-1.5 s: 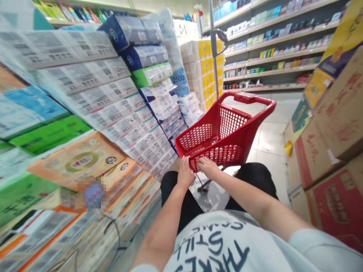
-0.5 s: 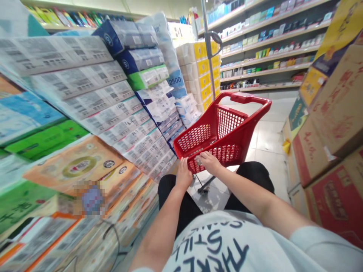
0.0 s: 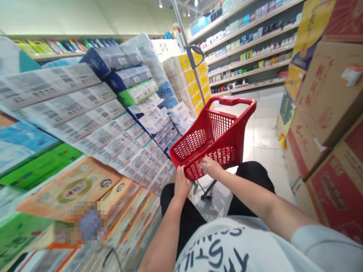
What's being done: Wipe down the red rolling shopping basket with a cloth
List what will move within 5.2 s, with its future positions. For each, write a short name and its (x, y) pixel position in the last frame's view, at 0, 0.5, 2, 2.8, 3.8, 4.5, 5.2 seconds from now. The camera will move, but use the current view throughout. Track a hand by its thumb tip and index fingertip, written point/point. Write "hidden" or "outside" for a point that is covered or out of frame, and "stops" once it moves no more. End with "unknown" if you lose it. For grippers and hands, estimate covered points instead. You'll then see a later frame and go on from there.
small white cloth: (202, 165) (209, 159) (195, 169) (186, 170) (205, 167) (187, 165) (188, 172)
right hand: (202, 165)/(200, 165) (211, 160)/(207, 160) (197, 168)/(192, 168) (189, 171)/(185, 170) (206, 171)/(204, 172) (189, 165)/(186, 165) (192, 172)/(189, 174)

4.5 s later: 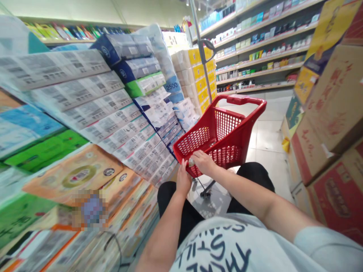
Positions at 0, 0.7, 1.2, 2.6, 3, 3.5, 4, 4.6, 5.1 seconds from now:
red rolling shopping basket: (216, 141) (213, 141) (213, 141) (214, 140) (209, 142) stops
small white cloth: (192, 162) (191, 168) (189, 157) (200, 152) (201, 152) (197, 154) (194, 148) (203, 145) (204, 146)
left hand: (187, 175)/(186, 159) (186, 177)/(188, 162) (191, 172)/(188, 162) (181, 170)/(178, 161) (189, 169)/(186, 156) (187, 172)/(184, 159) stops
right hand: (194, 161)/(191, 161) (195, 169)/(192, 170) (191, 159)/(186, 158) (207, 155)/(201, 152) (205, 155)/(200, 152) (202, 153)/(198, 152) (202, 149)/(193, 144) (208, 145)/(207, 146) (210, 146)/(208, 145)

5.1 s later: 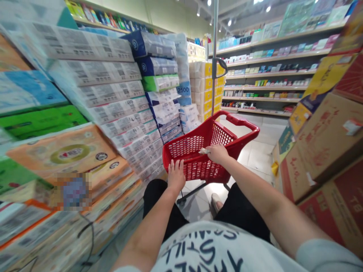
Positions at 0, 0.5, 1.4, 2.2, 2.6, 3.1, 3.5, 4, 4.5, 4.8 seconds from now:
small white cloth: (203, 151) (204, 153) (200, 154) (189, 154) (187, 158) (189, 161) stops
left hand: (182, 174)/(182, 160) (182, 174)/(182, 161) (183, 173)/(183, 160) (189, 171)/(182, 160) (189, 171)/(182, 160) stops
right hand: (209, 153)/(207, 152) (211, 155)/(207, 151) (206, 156)/(203, 153) (192, 157)/(192, 158) (190, 158)/(192, 161) (193, 160)/(192, 158) (195, 163)/(192, 159) (195, 163)/(191, 159) (192, 157)/(194, 160) (196, 163)/(193, 160)

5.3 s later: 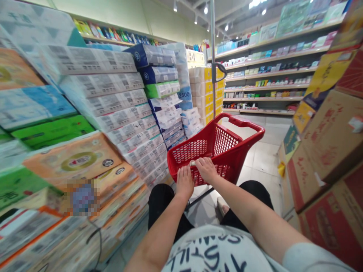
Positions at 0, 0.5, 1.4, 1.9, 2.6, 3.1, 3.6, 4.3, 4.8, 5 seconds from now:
small white cloth: (193, 162) (193, 163) (204, 159) (205, 157) (213, 154) (221, 150) (221, 151) (226, 147) (225, 147) (224, 151)
right hand: (198, 164)/(197, 163) (198, 165)/(195, 163) (208, 159)/(208, 159) (212, 162)/(207, 158) (219, 156)/(217, 154) (225, 151)/(223, 149) (225, 153)/(223, 150) (230, 147)/(230, 147) (224, 145)/(228, 148) (228, 152)/(226, 149)

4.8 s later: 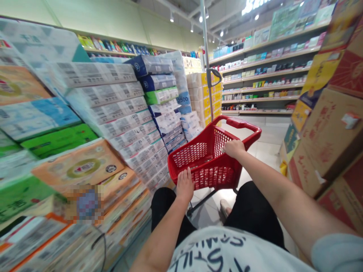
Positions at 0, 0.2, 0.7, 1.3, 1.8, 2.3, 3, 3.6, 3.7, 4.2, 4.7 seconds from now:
small white cloth: (224, 148) (223, 152) (211, 157) (207, 158) (205, 157) (202, 158) (194, 162) (192, 165) stops
right hand: (223, 147)/(227, 149) (227, 152)/(224, 150) (217, 158)/(215, 157) (212, 162)/(210, 158) (203, 155)/(208, 159) (200, 155)/(206, 160) (192, 160)/(198, 164) unknown

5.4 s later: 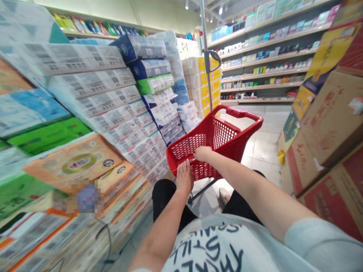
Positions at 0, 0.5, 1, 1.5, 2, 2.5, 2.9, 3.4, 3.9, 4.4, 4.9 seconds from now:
small white cloth: (195, 154) (194, 157) (196, 153) (194, 155) (199, 152) (199, 151) (199, 155) (195, 161) (195, 171) (189, 176) (193, 174)
left hand: (190, 172)/(188, 160) (191, 174)/(189, 160) (194, 172)/(188, 160) (193, 172)/(188, 159) (194, 172)/(189, 160) (195, 171)/(189, 159) (195, 168)/(188, 158) (192, 170)/(188, 159) (187, 174)/(184, 161) (184, 177)/(179, 164) (187, 175)/(181, 163)
right hand: (193, 153)/(196, 154) (199, 160)/(196, 157) (193, 151)/(198, 154) (198, 153)/(200, 156) (201, 151)/(204, 155) (202, 150)/(204, 152) (207, 157)/(200, 153) (203, 163)/(198, 160) (199, 171)/(197, 171) (191, 177)/(191, 176) (196, 172)/(195, 172)

